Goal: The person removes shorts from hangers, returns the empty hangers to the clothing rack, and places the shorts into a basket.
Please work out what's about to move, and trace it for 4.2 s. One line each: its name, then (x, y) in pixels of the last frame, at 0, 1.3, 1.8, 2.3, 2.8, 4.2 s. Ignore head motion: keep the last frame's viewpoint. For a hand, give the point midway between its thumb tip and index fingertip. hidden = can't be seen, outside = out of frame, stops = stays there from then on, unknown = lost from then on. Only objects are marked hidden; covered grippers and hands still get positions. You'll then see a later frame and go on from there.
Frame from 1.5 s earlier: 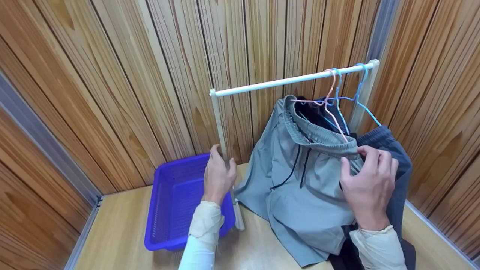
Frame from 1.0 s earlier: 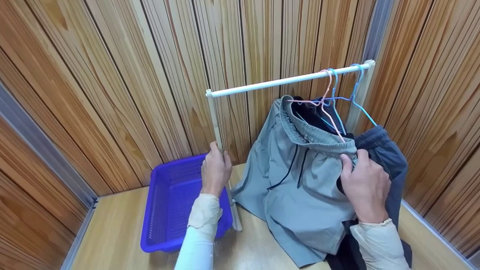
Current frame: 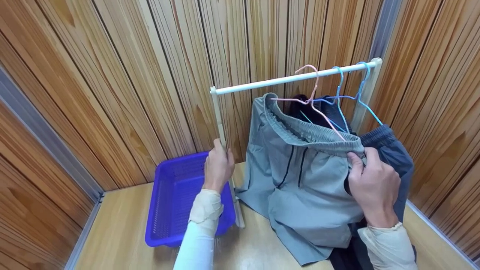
light grey-green shorts: (299, 178) (318, 207) (321, 214) (309, 220) (286, 227) (266, 232)
pink wire hanger: (313, 108) (292, 148) (297, 156) (287, 168) (267, 184) (246, 193)
left hand: (230, 146) (242, 149) (251, 175) (234, 201) (215, 217) (213, 215)
right hand: (360, 153) (372, 185) (379, 186) (364, 187) (335, 194) (304, 198)

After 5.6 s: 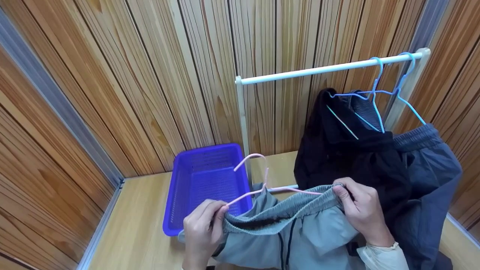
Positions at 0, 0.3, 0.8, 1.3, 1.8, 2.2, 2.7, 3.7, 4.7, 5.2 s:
light grey-green shorts: (285, 234) (285, 235) (286, 235) (283, 234) (284, 233) (284, 234) (285, 234) (271, 234) (261, 238) (254, 248)
pink wire hanger: (265, 190) (266, 190) (265, 191) (259, 191) (252, 189) (245, 187) (240, 181) (235, 175) (237, 182) (240, 188)
left hand: (231, 206) (231, 208) (230, 209) (223, 208) (216, 207) (210, 209) (206, 208) (199, 206) (194, 206) (195, 210)
right hand: (337, 187) (345, 183) (350, 184) (356, 183) (364, 184) (371, 185) (377, 183) (347, 188) (327, 192) (333, 188)

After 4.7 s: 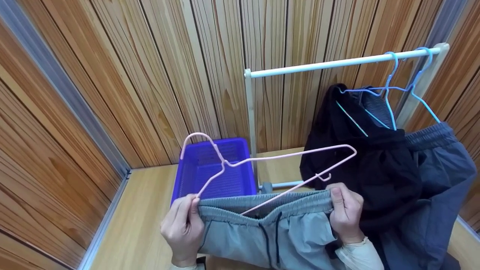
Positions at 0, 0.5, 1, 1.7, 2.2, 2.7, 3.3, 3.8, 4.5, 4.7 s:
light grey-green shorts: (266, 232) (260, 241) (264, 244) (272, 245) (269, 241) (266, 241) (263, 241) (260, 243) (266, 246) (269, 242)
pink wire hanger: (244, 176) (247, 181) (253, 190) (263, 203) (261, 202) (266, 202) (281, 199) (290, 199) (302, 184) (301, 182)
left hand: (201, 198) (202, 202) (207, 204) (218, 206) (218, 205) (212, 203) (197, 200) (188, 196) (187, 200) (188, 201)
right hand: (334, 189) (340, 185) (360, 171) (325, 195) (323, 194) (330, 195) (348, 191) (355, 192) (370, 185) (368, 185)

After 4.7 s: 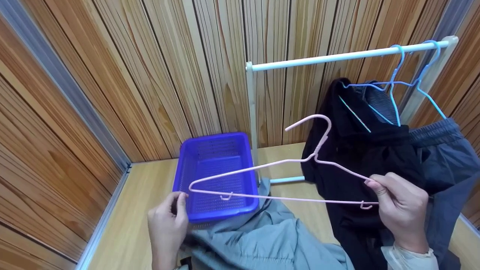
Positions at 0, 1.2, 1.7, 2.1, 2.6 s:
pink wire hanger: (302, 178) (304, 155) (344, 143) (370, 141) (376, 138)
left hand: (187, 195) (225, 179) (238, 158) (249, 139) (261, 123)
right hand: (370, 181) (366, 174) (415, 174) (444, 176) (446, 175)

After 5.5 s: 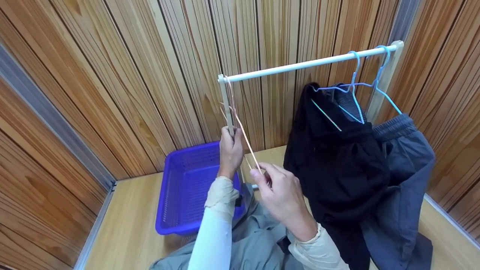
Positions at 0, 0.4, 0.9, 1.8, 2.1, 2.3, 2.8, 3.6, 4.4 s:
light grey-green shorts: (255, 244) (255, 244) (255, 244) (255, 244) (255, 244) (255, 244) (230, 247) (230, 245) (231, 254)
pink wire hanger: (241, 132) (244, 143) stops
left hand: (242, 130) (241, 134) (223, 140) (176, 192) (171, 203) (171, 207) (170, 207) (162, 212) (163, 212)
right hand: (258, 169) (267, 165) (279, 163) (271, 193) (250, 216) (242, 240) (239, 258) (239, 268) (247, 267)

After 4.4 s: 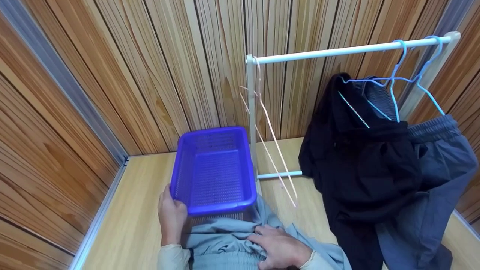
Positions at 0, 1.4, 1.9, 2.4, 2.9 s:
light grey-green shorts: (247, 244) (245, 245) (224, 237) (188, 208) hidden
right hand: (255, 255) (259, 241) (256, 228) (246, 187) unknown

